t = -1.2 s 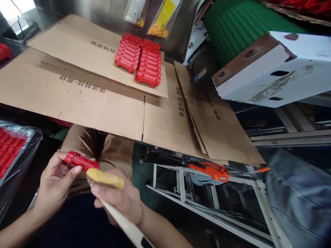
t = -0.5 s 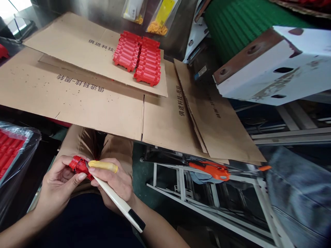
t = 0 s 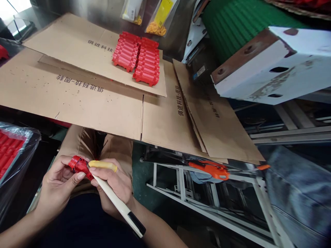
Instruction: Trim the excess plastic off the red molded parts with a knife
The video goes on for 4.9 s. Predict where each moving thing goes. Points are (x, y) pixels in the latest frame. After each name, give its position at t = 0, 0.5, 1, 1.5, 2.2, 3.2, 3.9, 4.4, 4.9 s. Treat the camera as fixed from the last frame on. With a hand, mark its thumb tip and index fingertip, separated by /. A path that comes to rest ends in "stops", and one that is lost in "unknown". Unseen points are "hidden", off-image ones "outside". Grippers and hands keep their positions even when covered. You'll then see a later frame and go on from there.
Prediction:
white utility knife: (118, 203) (120, 199) (114, 206) (133, 177) (121, 201) (134, 185) (125, 173) (121, 168) (123, 205)
left hand: (84, 171)/(80, 166) (85, 171)/(80, 166) (85, 169)/(81, 165) (83, 166)/(79, 152) (86, 170)/(79, 155) (84, 169)/(79, 153) unknown
right hand: (94, 179)/(89, 171) (94, 180)/(90, 172) (93, 181)/(90, 174) (107, 165)/(101, 160) (95, 179)/(88, 172) (107, 187)/(100, 180) unknown

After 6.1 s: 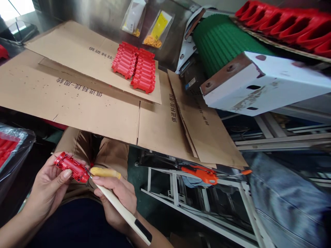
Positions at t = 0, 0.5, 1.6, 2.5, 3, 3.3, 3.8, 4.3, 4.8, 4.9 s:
white utility knife: (121, 209) (112, 218) (119, 198) (125, 192) (113, 202) (116, 213) (118, 203) (119, 203) (121, 209) (122, 217)
red molded plastic part: (72, 168) (76, 164) (73, 162) (77, 167) (75, 163) (78, 163) (80, 168) stops
left hand: (72, 167)/(70, 155) (75, 161)/(74, 150) (73, 160)/(69, 143) (76, 164)/(77, 148) (74, 160)/(74, 144) (75, 157)/(79, 145) (77, 161)/(84, 151) (78, 163)/(85, 151) stops
right hand: (95, 191)/(92, 181) (95, 186)/(87, 183) (93, 183)/(89, 171) (96, 182)/(91, 177) (100, 206)/(92, 208) (89, 197)/(83, 184) (89, 199)/(83, 190) (89, 197)/(85, 191) (91, 199)/(87, 192) (89, 201)/(82, 196)

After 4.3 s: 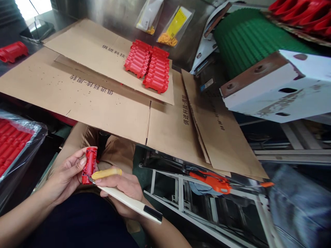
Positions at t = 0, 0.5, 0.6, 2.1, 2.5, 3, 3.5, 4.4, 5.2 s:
white utility knife: (128, 201) (130, 207) (130, 215) hidden (125, 213) (124, 216) (142, 194) (110, 214) (134, 200)
red molded plastic part: (89, 165) (89, 165) (90, 165) (89, 164) (91, 164) (90, 164) (89, 163) (84, 158) (87, 162)
left hand: (88, 158)/(94, 147) (89, 158)/(93, 147) (90, 160)/(93, 149) (87, 158)/(92, 148) (88, 158)/(94, 147) (90, 158)/(94, 149) (88, 157)/(91, 146) (91, 163)/(77, 144) (85, 159)/(81, 146)

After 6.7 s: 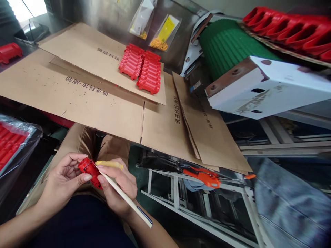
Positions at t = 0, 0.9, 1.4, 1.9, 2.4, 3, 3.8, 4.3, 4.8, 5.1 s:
white utility knife: (124, 198) (128, 203) (122, 205) (113, 207) (143, 186) (125, 199) (145, 178) (140, 165) (156, 172) (170, 190)
red molded plastic part: (90, 172) (91, 173) (88, 170) (85, 169) (86, 170) (89, 173) (87, 169) outside hidden hidden
left hand: (93, 173)/(88, 158) (93, 172)/(87, 158) (91, 174)/(84, 160) (88, 168)/(79, 156) (84, 164)/(83, 151) (90, 170)/(86, 154) (84, 169)/(83, 153) (31, 45)/(13, 51) (122, 58)/(117, 54) (134, 66)/(129, 71)
right hand: (101, 176)/(97, 169) (102, 180)/(97, 172) (96, 180)/(94, 173) (101, 180)/(96, 173) (124, 193)/(116, 191) (99, 178)/(96, 169) (127, 164)/(123, 158) (129, 157)/(122, 153) (133, 162)/(124, 158) (145, 171)/(134, 169)

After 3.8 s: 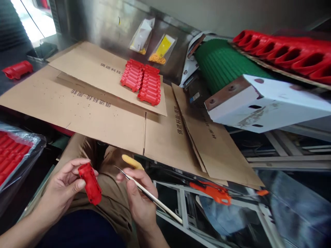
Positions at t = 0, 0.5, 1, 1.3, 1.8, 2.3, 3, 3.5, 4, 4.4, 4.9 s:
white utility knife: (150, 195) (144, 180) (161, 189) (176, 208) (151, 187) (140, 198) (142, 237) (135, 234) (129, 239) (131, 236) (139, 226)
red molded plastic part: (90, 183) (5, 55) hidden hidden hidden hidden hidden (49, 81) stops
red molded plastic part: (130, 85) (130, 85) (130, 85) (129, 83) (104, 178) (99, 174) (92, 172) (89, 175) (92, 181) (93, 181) (92, 173)
left hand: (87, 183)/(86, 166) (44, 64)/(27, 69) (126, 75)/(121, 71) (136, 81)/(132, 86) (105, 185)/(107, 173) (95, 172)/(93, 170) (94, 168)/(93, 153) (96, 166)/(101, 161) (98, 170)/(105, 166) (100, 170)/(105, 167) (94, 167)/(92, 159)
right hand: (131, 178)/(126, 173) (132, 171)/(126, 166) (137, 177)/(128, 172) (150, 186)/(138, 183) (126, 174)/(122, 181) (116, 176)/(114, 187) (114, 212)/(110, 199) (105, 215)/(99, 206) (98, 218)/(91, 209) (99, 212)/(94, 211) (109, 208)/(107, 201)

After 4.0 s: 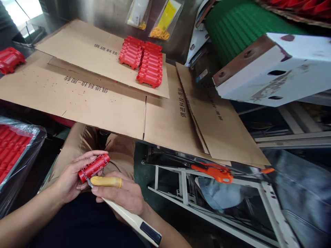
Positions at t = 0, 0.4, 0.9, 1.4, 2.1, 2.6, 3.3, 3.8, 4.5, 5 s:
white utility knife: (128, 216) (130, 213) (137, 204) (133, 208) (133, 210) (134, 207) (141, 195) (130, 205) (131, 199) (126, 201)
red molded plastic part: (94, 167) (94, 167) (93, 160) (89, 159) (87, 160) (87, 160) (87, 159) (86, 161) (91, 165) (90, 166)
left hand: (97, 156)/(104, 153) (98, 156)/(105, 154) (92, 154)/(91, 147) (94, 162)/(81, 152) (88, 159)/(79, 153) (88, 159)/(81, 147) (86, 158)/(81, 148) (86, 159)/(79, 152) (91, 167)/(87, 161) (93, 168)/(89, 164)
right hand: (97, 199)/(90, 191) (98, 194)/(93, 193) (108, 189)/(106, 183) (108, 181)/(106, 174) (109, 181)/(108, 176) (108, 180)/(104, 176) (113, 186)/(110, 180) (105, 182)/(103, 176) (105, 179)/(102, 171) (103, 178)/(99, 171)

